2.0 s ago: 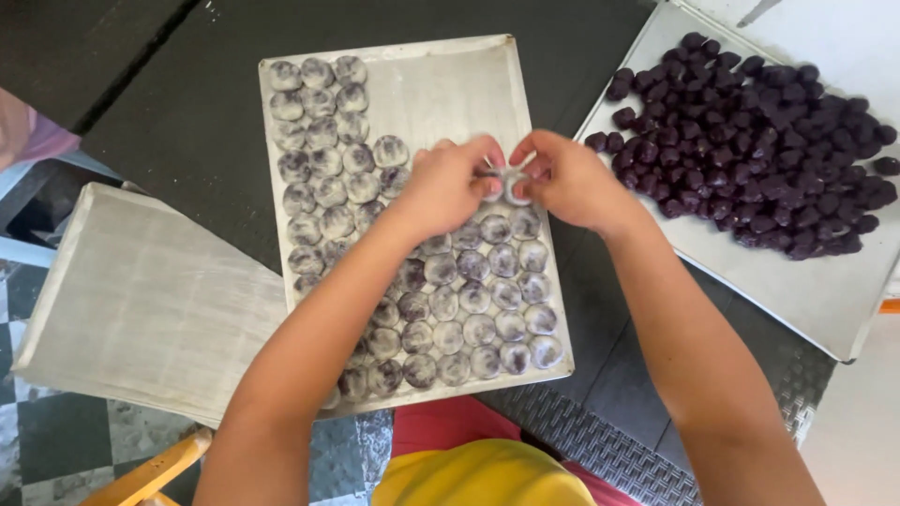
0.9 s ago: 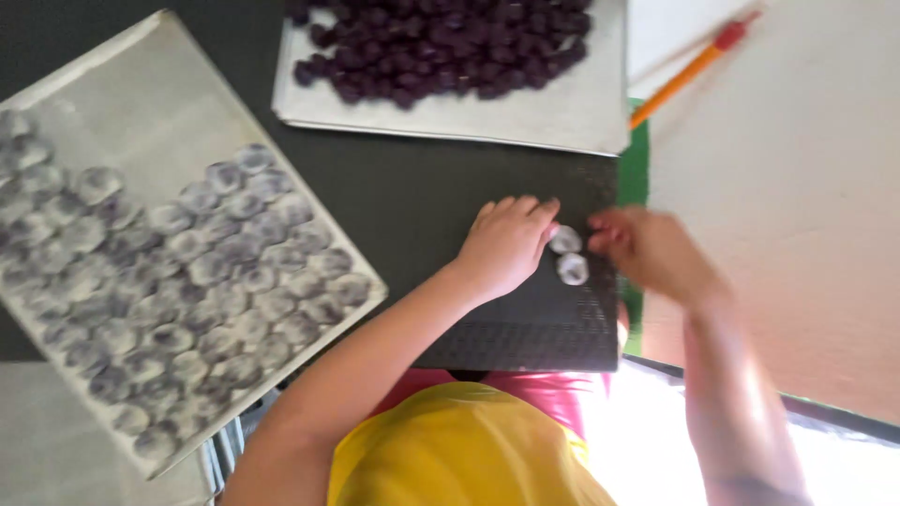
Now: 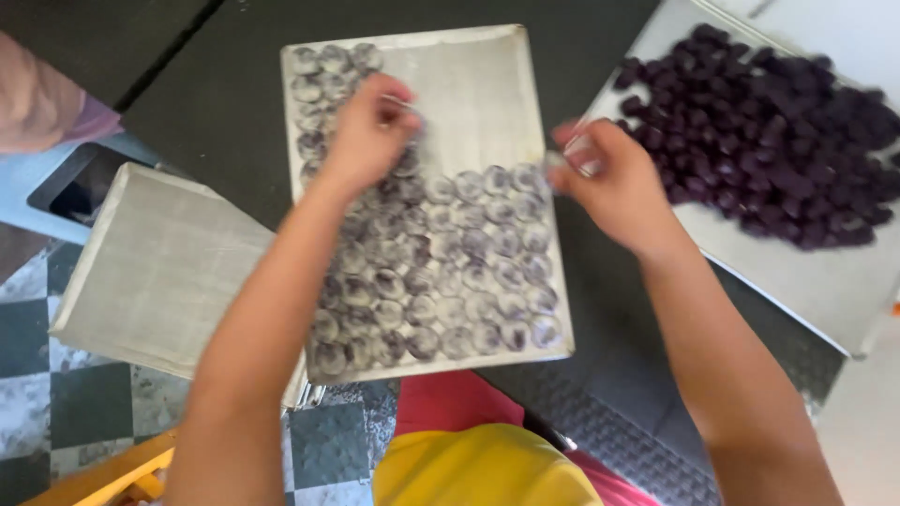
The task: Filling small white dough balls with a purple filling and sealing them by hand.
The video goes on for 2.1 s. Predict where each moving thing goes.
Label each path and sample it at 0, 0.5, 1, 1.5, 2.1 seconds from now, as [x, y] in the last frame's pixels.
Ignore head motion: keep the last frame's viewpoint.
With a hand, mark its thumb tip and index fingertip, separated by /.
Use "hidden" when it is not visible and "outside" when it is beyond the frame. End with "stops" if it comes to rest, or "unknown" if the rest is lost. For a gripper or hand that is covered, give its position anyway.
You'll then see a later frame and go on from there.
metal tray of filled dough rounds: [426, 204] [426, 204] [426, 204] [318, 202] [389, 152]
filled dough round: [399, 110] [438, 162] [437, 160] hidden hidden
filled dough round: [574, 152] [464, 153] [466, 155] hidden hidden
left hand: [410, 122]/[406, 100] [439, 160]/[436, 147] [180, 386]/[214, 358] [150, 317]/[193, 276] outside
right hand: [551, 174]/[562, 150] [464, 167]/[460, 135] [550, 258]/[573, 215] [509, 235]/[520, 169] [541, 347]/[544, 328]

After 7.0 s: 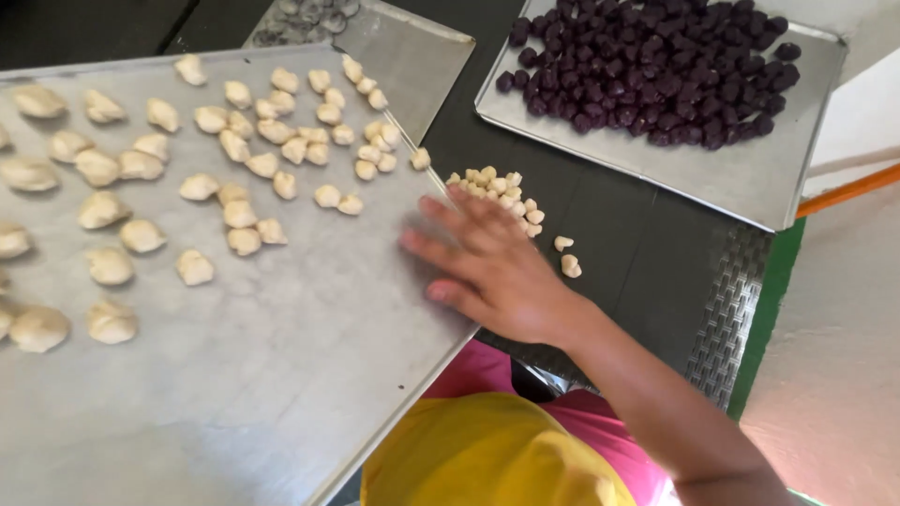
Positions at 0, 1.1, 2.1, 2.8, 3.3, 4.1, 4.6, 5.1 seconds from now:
metal tray of white dough pieces: hidden [68, 446] [218, 315] stops
handful of purple filling balls: hidden hidden hidden hidden hidden hidden [754, 126] [743, 158]
small white dough piece: hidden [571, 266] [591, 286] [603, 300] stops
right hand: [455, 247]/[438, 228] [586, 246]/[585, 225] [589, 291]/[598, 275] [589, 339]/[604, 300] [788, 73]/[803, 65] [742, 55]/[759, 68] [739, 82]/[757, 85] [745, 108]/[736, 112]

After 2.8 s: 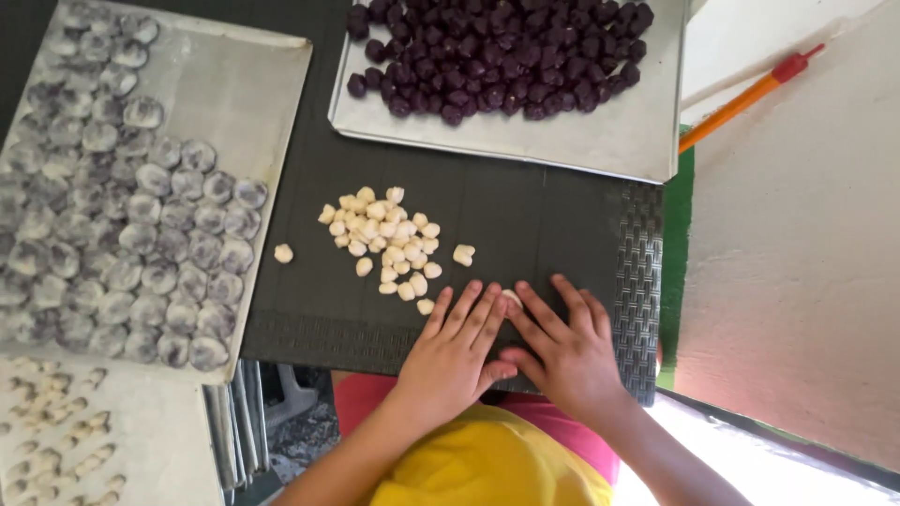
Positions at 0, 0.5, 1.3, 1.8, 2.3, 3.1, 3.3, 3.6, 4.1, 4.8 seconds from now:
handful of purple filling balls: hidden hidden hidden [612, 79] [608, 116] [587, 127] [584, 128] [589, 232] [592, 254] [592, 254]
left hand: [518, 363]/[507, 299] [514, 345]/[513, 294] [497, 334]/[494, 312] [498, 338]/[494, 321] [500, 340]/[496, 329] [501, 346]/[494, 338] [499, 345]/[492, 338] [501, 342]/[497, 327] [516, 351]/[515, 303] [507, 301]/[503, 295]
right hand: [504, 346]/[508, 303] [633, 13]/[646, 1] [584, 4]/[605, 14] [586, 36]/[605, 34] [596, 66]/[590, 69] [547, 145]/[584, 94] [564, 141]/[584, 106] [573, 219]/[580, 184] [614, 291]/[628, 250] [521, 317]/[520, 302]

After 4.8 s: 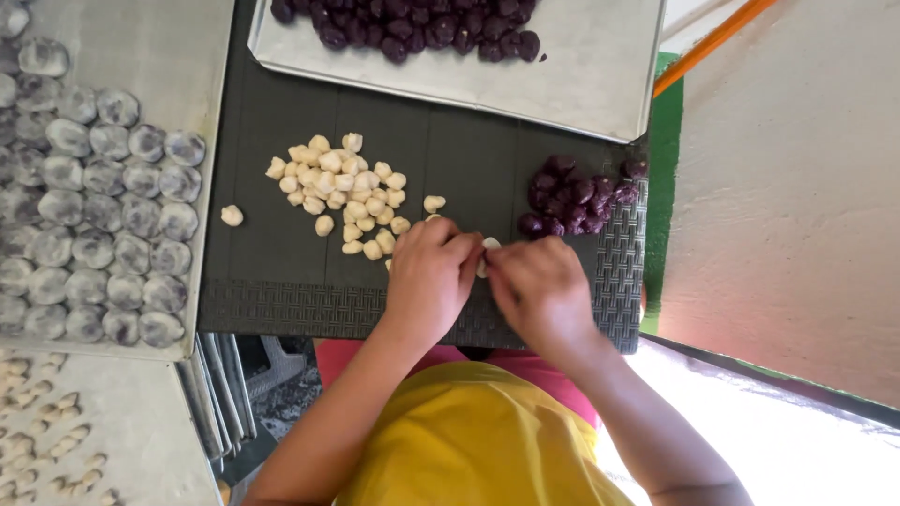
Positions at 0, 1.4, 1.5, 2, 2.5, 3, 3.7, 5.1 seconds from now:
small white dough piece: [487, 254] [470, 285] [468, 279] [459, 283] [467, 286] [464, 147] stops
small white dough piece: [433, 223] [433, 223] [433, 223] [433, 223] [433, 223] [442, 230] [473, 278] [476, 289]
left hand: [482, 254]/[476, 247] [456, 291]/[458, 279] [457, 293]/[460, 288] [451, 292]/[439, 280] [406, 271]/[419, 249] [440, 246]/[439, 225] [486, 336]/[472, 269] [459, 289]/[456, 277]
right hand: [495, 270]/[493, 253] [466, 294]/[466, 276] [471, 281]/[468, 269] [454, 283]/[463, 244] [460, 283]/[466, 249] [455, 222]/[454, 203] [520, 257]/[523, 237] [470, 303]/[478, 275]

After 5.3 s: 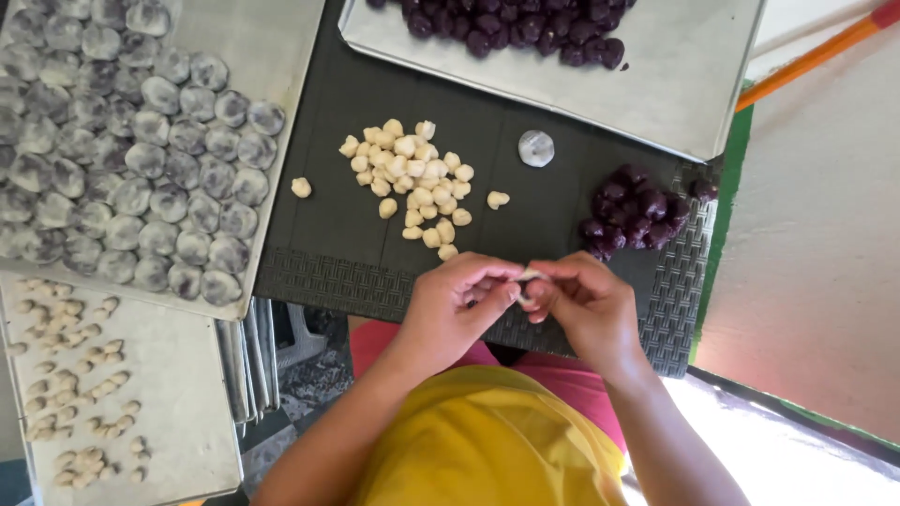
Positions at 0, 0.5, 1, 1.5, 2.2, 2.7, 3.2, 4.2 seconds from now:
small white dough piece: [527, 282] [515, 277] [520, 290] [513, 286] [563, 191] [568, 146] stops
small white dough piece: [496, 200] [496, 200] [496, 200] [496, 200] [481, 257] [518, 261] [520, 260] [527, 274]
left hand: [517, 292]/[516, 270] [517, 293]/[512, 285] [505, 291]/[505, 262] [483, 250]/[501, 236] [491, 263]/[487, 240] [523, 330]/[516, 254] [533, 335]/[530, 262] [513, 274]/[522, 266]
right hand: [527, 290]/[532, 269] [525, 288]/[519, 269] [516, 286]/[526, 250] [512, 288]/[528, 253] [563, 217]/[565, 204] [511, 295]/[512, 266] [716, 200]/[704, 167] [519, 279]/[532, 252]

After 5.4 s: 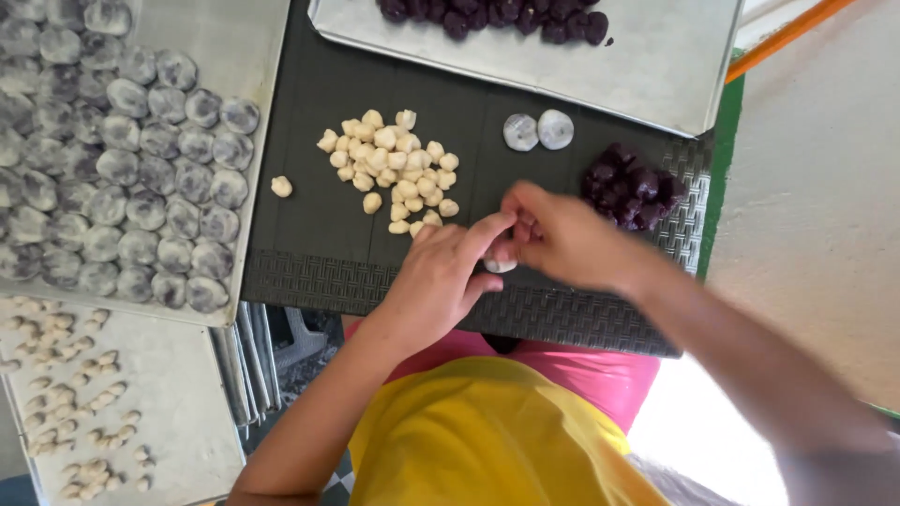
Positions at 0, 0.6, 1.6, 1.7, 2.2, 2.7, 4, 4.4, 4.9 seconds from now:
small white dough piece: [499, 261] [496, 266] [520, 164] stops
small white dough piece: hidden [431, 228] [505, 253] [512, 256] [510, 262] [512, 258] [496, 269] [491, 274] [490, 279]
purple filling ball: hidden hidden hidden hidden [662, 182] [507, 269] hidden hidden hidden
left hand: [504, 278]/[510, 220] [435, 249]/[432, 241] [512, 312]/[509, 252] [516, 319]/[508, 254] [525, 312]/[521, 263] [506, 258]/[504, 257] [488, 272]/[495, 244] [488, 290]/[477, 250] [444, 256]/[450, 242]
right hand: [500, 260]/[510, 227] [489, 271]/[502, 217] [503, 288]/[507, 267] [504, 301]/[512, 263] [656, 177]/[669, 161] [517, 278]/[517, 270] [497, 275]/[498, 245] [488, 274]/[488, 226] [484, 278]/[479, 235]

